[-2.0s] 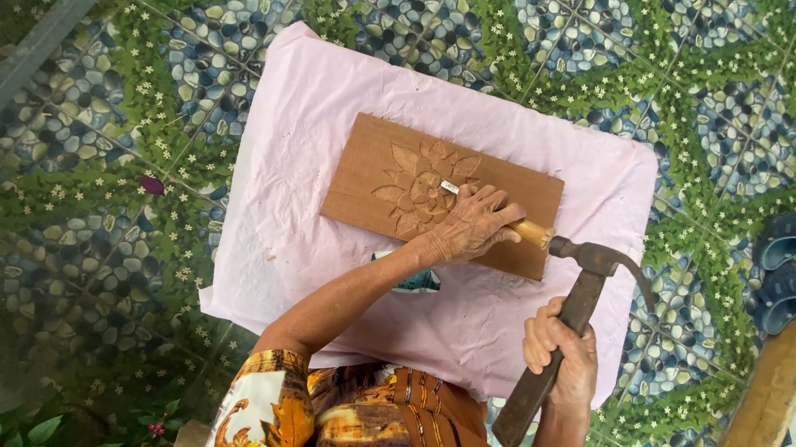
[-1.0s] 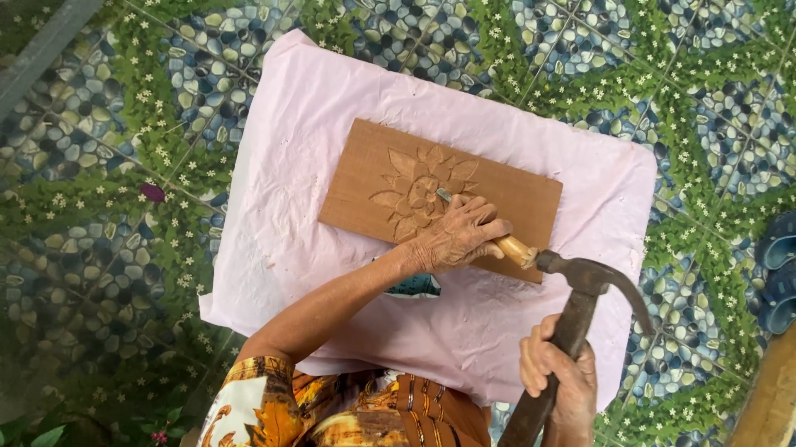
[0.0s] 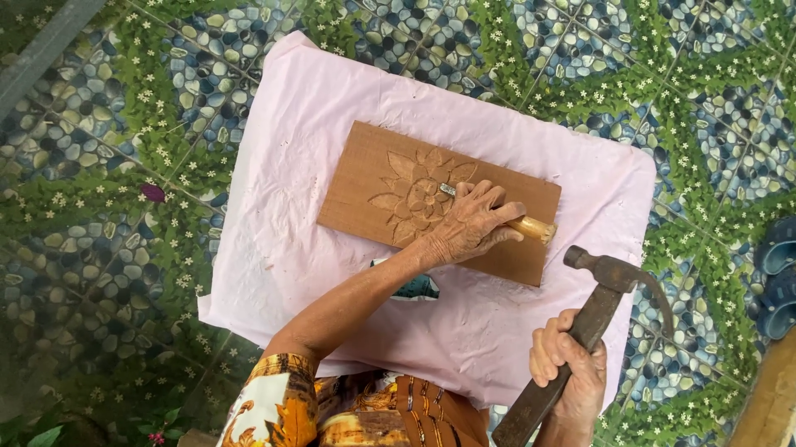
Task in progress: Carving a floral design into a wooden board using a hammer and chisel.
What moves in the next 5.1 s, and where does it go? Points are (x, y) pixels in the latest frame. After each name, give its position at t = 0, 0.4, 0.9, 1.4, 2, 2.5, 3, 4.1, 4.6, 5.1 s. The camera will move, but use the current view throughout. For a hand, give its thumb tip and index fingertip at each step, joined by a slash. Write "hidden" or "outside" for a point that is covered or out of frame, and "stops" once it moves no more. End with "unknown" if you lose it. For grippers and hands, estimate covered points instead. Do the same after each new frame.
claw hammer: (582, 338) (583, 319) (568, 317) (574, 313) (576, 326) (564, 324) (569, 327) (552, 328) (576, 321) (549, 314)
left hand: (523, 237)/(519, 214) (519, 232)/(517, 212) (519, 232)/(512, 213) (519, 231)/(510, 213) (521, 234)/(514, 213) (517, 233)/(510, 215) (517, 237)/(511, 217) (507, 241)/(505, 226) (513, 228)/(508, 208) (514, 220)/(510, 201)
right hand: (563, 336)/(559, 325) (561, 318)/(560, 309) (548, 310)/(549, 302) (554, 311)/(554, 305) (556, 322)/(556, 314) (550, 321)/(550, 312) (550, 325)/(547, 318) (536, 327)/(534, 321) (550, 322)/(548, 315) (533, 316)/(531, 307)

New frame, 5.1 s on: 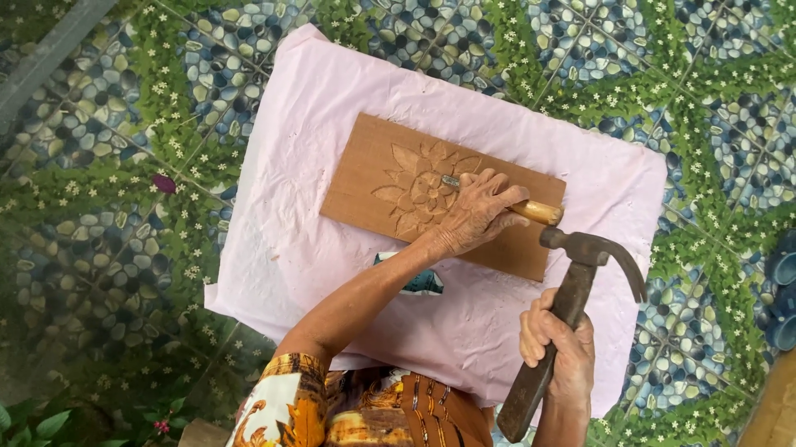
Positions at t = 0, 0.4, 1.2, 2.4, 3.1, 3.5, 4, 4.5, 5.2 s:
claw hammer: (562, 315) (568, 310) (568, 309) (564, 317) (575, 312) (581, 310) (567, 316) (562, 317) (561, 286)
wood-handled chisel: (501, 200) (501, 199) (503, 194) (494, 211) (495, 206) (494, 203) (488, 213) (487, 217) (313, 182)
left hand: (528, 220)/(524, 201) (529, 220)/(521, 200) (530, 214)/(524, 196) (519, 235)/(510, 216) (519, 228)/(512, 211) (519, 221)/(513, 209) (510, 235)/(505, 219) (505, 241)/(501, 223) (329, 187)/(319, 172)
right hand: (545, 317)/(543, 308) (546, 305)/(547, 303) (554, 305)/(550, 301) (543, 315)/(542, 309) (556, 314)/(553, 307) (557, 309)/(555, 305) (546, 316)/(544, 308) (546, 319)/(545, 311) (540, 280)/(559, 274)

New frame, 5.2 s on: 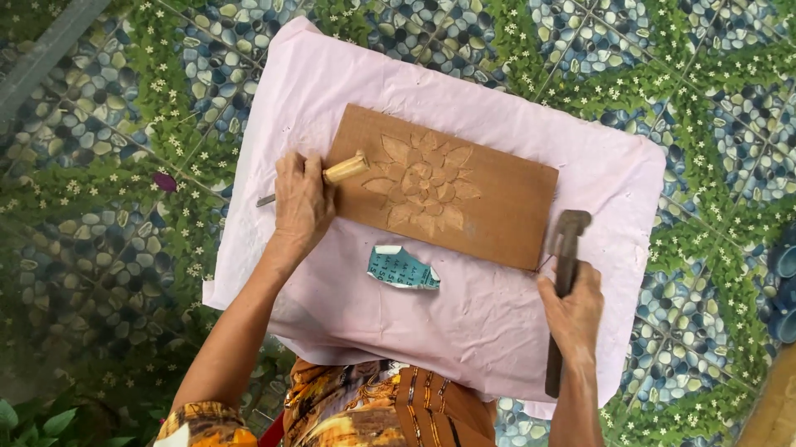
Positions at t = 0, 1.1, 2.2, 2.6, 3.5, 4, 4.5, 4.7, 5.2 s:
claw hammer: (563, 283) (547, 291) (548, 305) (548, 305) (548, 305) (548, 305) (548, 305) (542, 299) (573, 305)
wood-handled chisel: (313, 181) (321, 223) (308, 234) (296, 231) (289, 223) (328, 201) (391, 160) (449, 175) (487, 223)
flower-carved wooden board: (439, 186) (447, 220) stops
teal sandpaper piece: (402, 268) (402, 268) (459, 223) (441, 185) (429, 172) (343, 288) (416, 293) stops
left hand: (329, 186)/(319, 171) (339, 228)/(329, 209) (322, 237)/(330, 213) (313, 233)/(321, 207) (314, 228)/(307, 191) (330, 204)/(340, 179) (402, 164)/(415, 147) (473, 186)/(478, 165) (534, 247)/(528, 224)
right hand: (542, 277)/(561, 272) (526, 292)/(553, 288) (470, 249)/(476, 245) (446, 216)/(445, 200) (426, 222)/(414, 199) (364, 307)/(347, 290) (477, 296)/(491, 266) (521, 291)/(552, 272) (574, 305)/(565, 291)

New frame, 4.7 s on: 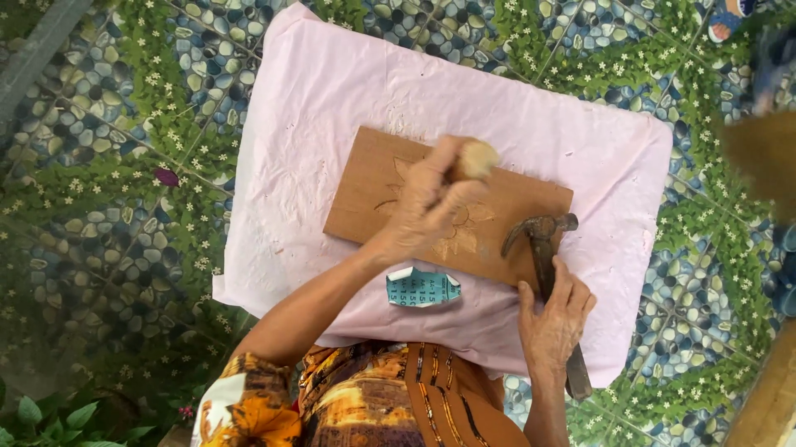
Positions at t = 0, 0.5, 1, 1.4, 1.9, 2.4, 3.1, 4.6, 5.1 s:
claw hammer: (550, 288) (580, 293) (601, 297) (615, 304) (621, 306) (570, 318) (563, 323) (560, 314) (588, 311)
wood-handled chisel: (455, 170) (494, 216) (493, 213) (494, 215) (491, 227) (488, 227) (490, 223) (482, 222) (483, 220)
left hand: (480, 182)/(485, 159) (542, 239)/(535, 216) (539, 229)/(532, 216) (539, 250)/(535, 215) (529, 251)/(524, 241) (525, 256)/(524, 237) (527, 250)/(524, 234) (522, 247)/(515, 233) (521, 246)/(514, 231)
right hand: (528, 280)/(558, 260) (581, 293)/(572, 279) (593, 304)/(582, 288) (609, 311)/(595, 293) (607, 316)/(595, 303) (553, 320)/(550, 315) (550, 324)/(546, 337) (543, 310)/(541, 311) (565, 313)/(559, 318)

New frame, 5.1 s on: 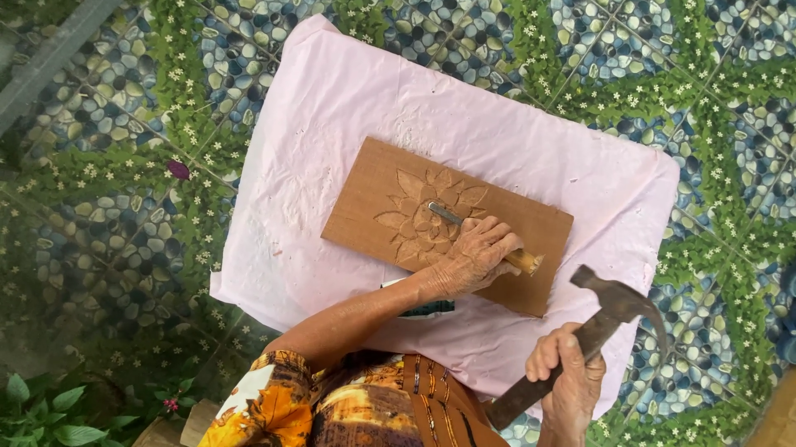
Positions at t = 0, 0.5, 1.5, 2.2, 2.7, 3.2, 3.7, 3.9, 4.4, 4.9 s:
claw hammer: (585, 339) (549, 339) (572, 347) (552, 344) (572, 341) (555, 338) (533, 347) (549, 356) (525, 355) (524, 366)
wood-handled chisel: (486, 237) (480, 236) (479, 247) (475, 245) (474, 243) (472, 246) (465, 251) (467, 250) (455, 252) (456, 255)
left hand: (522, 267)/(516, 251) (521, 272)/(512, 253) (506, 281)/(507, 265) (507, 275)/(500, 262) (505, 275)/(497, 258) (498, 284)/(493, 264) (493, 294)/(487, 269) (489, 296)/(484, 269) (471, 303)/(474, 275) (467, 312)/(469, 281)
right hand: (561, 338)/(554, 343) (540, 333)/(533, 347) (550, 342)/(548, 341) (536, 339)/(532, 340) (551, 340)/(542, 341) (537, 335)/(531, 338) (519, 348)/(514, 352) (526, 350)/(519, 361) (504, 353)/(502, 369) (496, 362)/(498, 367)

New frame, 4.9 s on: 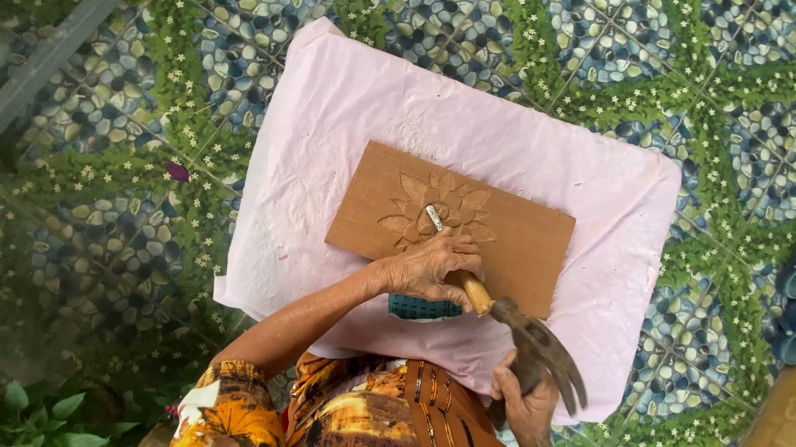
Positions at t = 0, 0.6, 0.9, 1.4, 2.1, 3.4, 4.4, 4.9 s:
claw hammer: (527, 366) (546, 325) (543, 326) (538, 327) (533, 325) (533, 329) (580, 324) (591, 314)
wood-handled chisel: (458, 257) (386, 261) (382, 228) (378, 193) (460, 176) (433, 164) (456, 171) (464, 182)
left hand: (470, 314)/(471, 283) (426, 278)/(413, 273) (424, 256)/(429, 211) (415, 204)/(412, 191) (478, 189)/(476, 173) (439, 145)/(450, 138) (456, 175)/(472, 159) (484, 192)/(480, 166)
right hand: (499, 363)/(501, 368) (528, 317)/(551, 311) (522, 314)/(550, 306) (517, 313)/(545, 305) (510, 313)/(540, 303) (509, 314)/(539, 303) (564, 320)/(568, 304) (557, 329)/(563, 306)

